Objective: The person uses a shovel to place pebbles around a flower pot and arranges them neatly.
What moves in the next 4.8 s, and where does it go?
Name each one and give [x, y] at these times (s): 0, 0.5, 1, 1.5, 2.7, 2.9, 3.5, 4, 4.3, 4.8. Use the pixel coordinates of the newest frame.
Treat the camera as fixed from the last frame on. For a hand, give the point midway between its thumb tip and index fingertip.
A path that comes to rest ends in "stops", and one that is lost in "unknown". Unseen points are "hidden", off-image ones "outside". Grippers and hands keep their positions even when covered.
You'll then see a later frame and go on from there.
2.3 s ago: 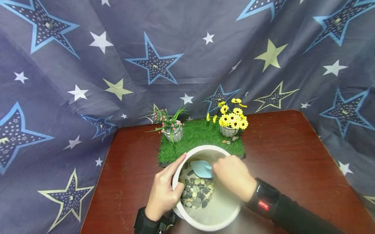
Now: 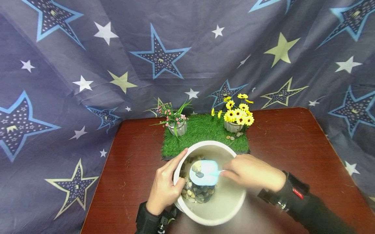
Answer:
white plastic bucket: [210, 183] [192, 177] [173, 176] stops
light blue plastic shovel: [207, 173] [228, 150] [224, 146] [219, 144] [224, 141] [224, 141] [222, 143] [220, 140] [219, 137] [220, 135]
pile of gray and beige pebbles: [196, 189] [192, 182] [181, 184] stops
left hand: [181, 164] [160, 164] [141, 169] [139, 171] stops
right hand: [224, 175] [245, 159] [233, 155] [225, 152] [225, 151] [226, 151] [226, 153] [222, 151] [220, 148] [220, 146]

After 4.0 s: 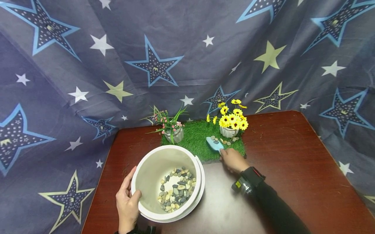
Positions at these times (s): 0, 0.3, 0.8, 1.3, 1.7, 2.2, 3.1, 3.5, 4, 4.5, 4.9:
light blue plastic shovel: [216, 144] [215, 142] [216, 140] [215, 139] [216, 140] [217, 142] [217, 141] [216, 142] [213, 142] [212, 135] [211, 132]
right hand: [219, 155] [216, 152] [217, 150] [216, 150] [217, 151] [218, 152] [218, 151] [219, 151] [218, 152] [212, 146] [211, 142]

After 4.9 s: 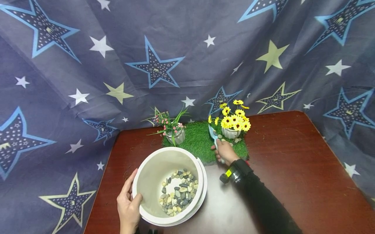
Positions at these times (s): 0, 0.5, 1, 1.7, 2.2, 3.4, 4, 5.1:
white plastic bucket: [169, 187] [169, 187] [169, 187] [169, 187] [170, 187] [201, 199] [201, 200] [194, 197]
light blue plastic shovel: [213, 133] [214, 133] [215, 133] [213, 134] [183, 146] [196, 183] [195, 206] [200, 192]
pile of gray and beige pebbles: [180, 194] [180, 194] [180, 194] [180, 194] [180, 194] [189, 200] [189, 189] [180, 201]
left hand: [137, 182] [137, 182] [137, 182] [137, 182] [139, 183] [172, 193] [172, 189] [162, 188]
right hand: [213, 144] [213, 143] [213, 142] [212, 144] [200, 157] [209, 184] [207, 203] [214, 193]

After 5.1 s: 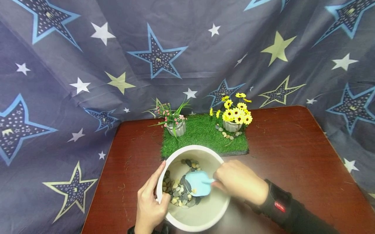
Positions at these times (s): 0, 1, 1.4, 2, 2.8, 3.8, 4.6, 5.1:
white plastic bucket: [194, 189] [168, 180] stops
light blue plastic shovel: [200, 183] [216, 139] [211, 130] [213, 125] [209, 127] [211, 123] stops
left hand: [163, 179] [136, 177] stops
right hand: [214, 185] [225, 147] [215, 140] [215, 134] [208, 139] [207, 133] stops

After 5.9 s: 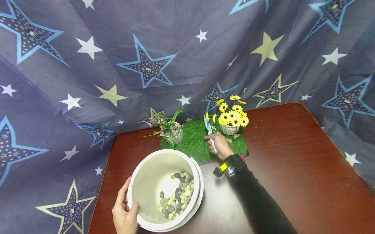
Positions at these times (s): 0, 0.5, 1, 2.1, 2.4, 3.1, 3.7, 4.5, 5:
white plastic bucket: [165, 190] [165, 191] [165, 191] [165, 191] [165, 191] [165, 191] [165, 191] [165, 191] [183, 196]
light blue plastic shovel: [208, 125] [208, 129] [207, 129] [208, 128] [207, 126] [209, 126] [215, 126] [196, 129] [185, 184]
left hand: [132, 191] [132, 191] [132, 191] [132, 191] [131, 191] [131, 191] [131, 191] [131, 191] [149, 192]
right hand: [205, 136] [206, 139] [207, 140] [211, 138] [211, 136] [211, 135] [215, 136] [201, 143] [199, 181]

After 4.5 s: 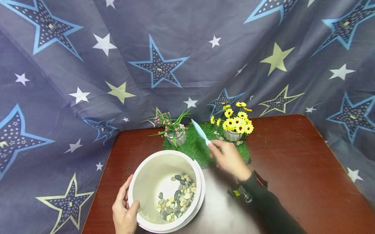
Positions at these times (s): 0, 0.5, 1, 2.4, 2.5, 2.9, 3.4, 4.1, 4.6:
white plastic bucket: [166, 191] [185, 197] [202, 203] [200, 204] [199, 204] [193, 201] [171, 196] [133, 200] [129, 197]
light blue plastic shovel: [201, 132] [188, 185] [196, 188] [195, 203] [193, 202] [195, 194] [204, 184] [203, 163] [187, 159]
pile of gray and beige pebbles: [179, 200] [180, 205] [190, 205] [186, 196] [184, 195] [178, 204] [178, 203] [148, 207] [144, 203]
left hand: [133, 189] [152, 191] [175, 197] [172, 194] [171, 193] [162, 191] [137, 193] [98, 206] [94, 206]
right hand: [205, 146] [202, 183] [206, 184] [206, 203] [205, 202] [210, 194] [222, 186] [215, 168] [196, 165]

